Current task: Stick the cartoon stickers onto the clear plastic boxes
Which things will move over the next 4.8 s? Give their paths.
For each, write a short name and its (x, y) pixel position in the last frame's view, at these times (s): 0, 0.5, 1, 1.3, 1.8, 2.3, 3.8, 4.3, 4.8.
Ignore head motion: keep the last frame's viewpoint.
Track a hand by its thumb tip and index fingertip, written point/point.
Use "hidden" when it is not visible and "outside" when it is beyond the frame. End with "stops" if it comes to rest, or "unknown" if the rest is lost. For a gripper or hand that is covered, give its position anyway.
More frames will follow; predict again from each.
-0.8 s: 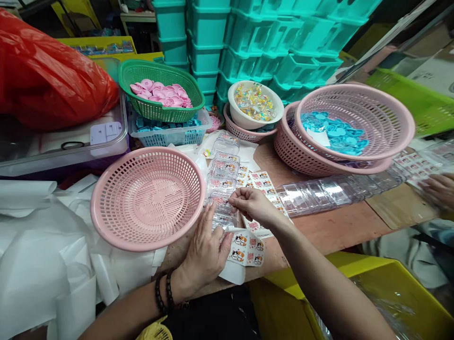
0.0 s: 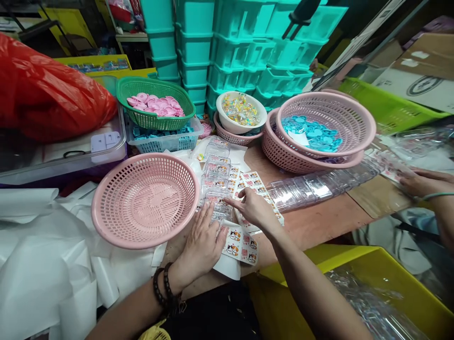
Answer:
cartoon sticker sheet with white backing: (237, 248) (227, 284) (230, 312) (230, 315) (229, 311) (204, 323) (210, 319) (207, 306) (222, 277)
clear plastic box: (217, 202) (217, 224) (218, 242) (220, 243) (222, 239) (209, 216) (218, 228) stops
cartoon cat sticker: (220, 207) (216, 240) (217, 253) (222, 253) (227, 255) hidden hidden hidden hidden
cartoon cat sticker: hidden hidden hidden hidden hidden hidden (220, 281) (241, 320) (213, 218)
cartoon cat sticker: hidden hidden hidden hidden hidden hidden (187, 315) (186, 300) hidden
left hand: (224, 229)/(221, 230) (220, 259)/(220, 263) (213, 281)/(220, 273) (214, 285)/(223, 284) (209, 278)/(217, 272) (180, 286)/(193, 266) (203, 288)/(197, 291) (204, 275)/(196, 284) (208, 263)/(207, 269)
right hand: (225, 197)/(237, 199) (229, 217)/(225, 219) (225, 222)/(226, 224) (224, 224)/(221, 224) (220, 225)/(231, 216) (206, 225)/(211, 210) (230, 281)/(223, 278) (255, 290)/(251, 305) (217, 215)/(218, 216)

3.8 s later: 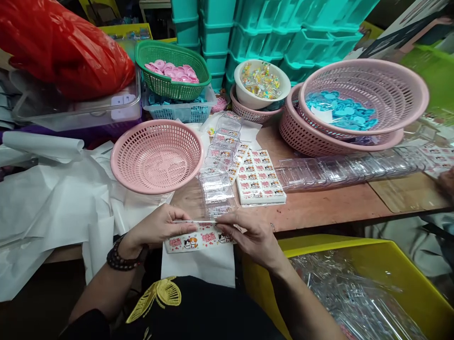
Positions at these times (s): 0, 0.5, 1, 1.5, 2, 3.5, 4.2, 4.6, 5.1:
cartoon sticker sheet with white backing: (199, 249) (199, 241) (216, 226) (216, 228) (215, 229) (210, 254) (229, 242) stops
cartoon cat sticker: (213, 226) (222, 243) (215, 181) (216, 182) (216, 184) hidden hidden hidden hidden
cartoon cat sticker: (182, 243) (182, 233) hidden hidden hidden (207, 236) (220, 181) (220, 179) (217, 190)
left hand: (197, 229)/(193, 233) (199, 218)/(192, 227) (204, 214)/(203, 220) (207, 217)/(203, 223) (207, 213)/(202, 220) (214, 234)/(204, 245) (225, 227)/(221, 225) (223, 226)/(224, 225) (215, 226)/(218, 225)
right hand: (221, 225)/(216, 223) (240, 228)/(232, 232) (219, 177)/(220, 181) (219, 178)/(220, 181) (218, 177)/(219, 182) (227, 233)/(223, 244) (221, 185)/(213, 163) (224, 179)/(217, 161) (220, 185)/(227, 191)

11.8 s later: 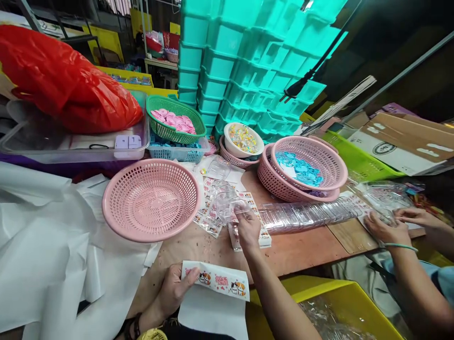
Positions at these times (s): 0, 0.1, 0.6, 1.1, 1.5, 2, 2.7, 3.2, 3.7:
cartoon sticker sheet with white backing: (214, 297) (215, 299) (208, 305) (199, 297) (208, 308) (213, 313) (217, 299) (217, 293) (217, 293)
clear plastic box: (226, 203) (226, 212) (209, 227) (210, 234) stops
cartoon cat sticker: (230, 285) (230, 286) (224, 300) (220, 289) (223, 287) (218, 287) (215, 235) stops
cartoon cat sticker: (201, 278) (201, 278) (192, 290) (190, 279) (191, 289) hidden hidden hidden hidden
left hand: (199, 268)/(204, 283) (199, 269)/(205, 276) (186, 280)/(191, 285) (184, 273)/(183, 274) (200, 286)/(188, 253) (211, 294)/(198, 303) (206, 281)/(212, 274) (206, 277)/(207, 274) (207, 278)/(208, 276)
right hand: (232, 208)/(232, 205) (232, 214)/(232, 214) (209, 240)/(203, 247) (227, 280)/(223, 268) (225, 286)/(225, 288) (235, 287)/(225, 284) (218, 228)/(220, 229) (215, 226)/(218, 228) (215, 226)/(218, 229)

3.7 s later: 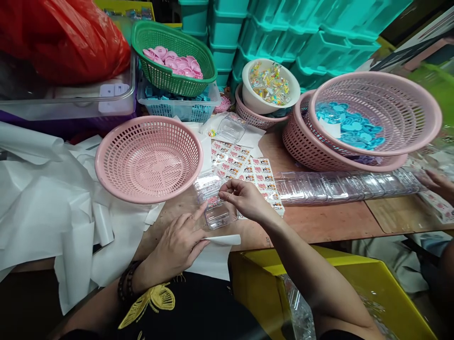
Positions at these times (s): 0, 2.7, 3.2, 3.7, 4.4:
cartoon sticker sheet with white backing: (214, 254) (218, 264) (218, 245) (209, 245) (191, 246)
clear plastic box: (230, 130) (230, 130) (231, 129) (235, 137) (213, 186)

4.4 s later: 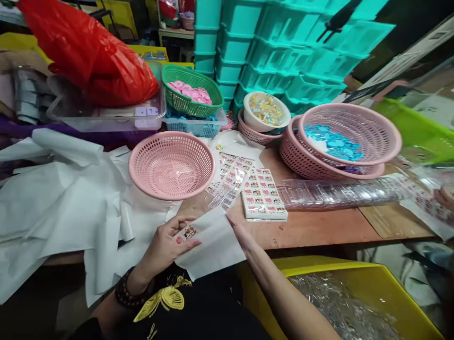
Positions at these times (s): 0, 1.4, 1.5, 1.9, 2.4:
cartoon sticker sheet with white backing: (210, 242) (74, 164) (78, 159) stops
clear plastic box: (224, 192) (229, 198) (229, 198) (228, 206) (223, 210)
cartoon cat sticker: (184, 234) (244, 197) (245, 197) (246, 201) (227, 218)
left hand: (200, 239)/(195, 220) (42, 154)/(39, 168) unknown
right hand: (224, 210)/(213, 222) (253, 204)/(253, 204) (252, 198)/(254, 201) (250, 200)/(252, 203) (227, 212)/(236, 217)

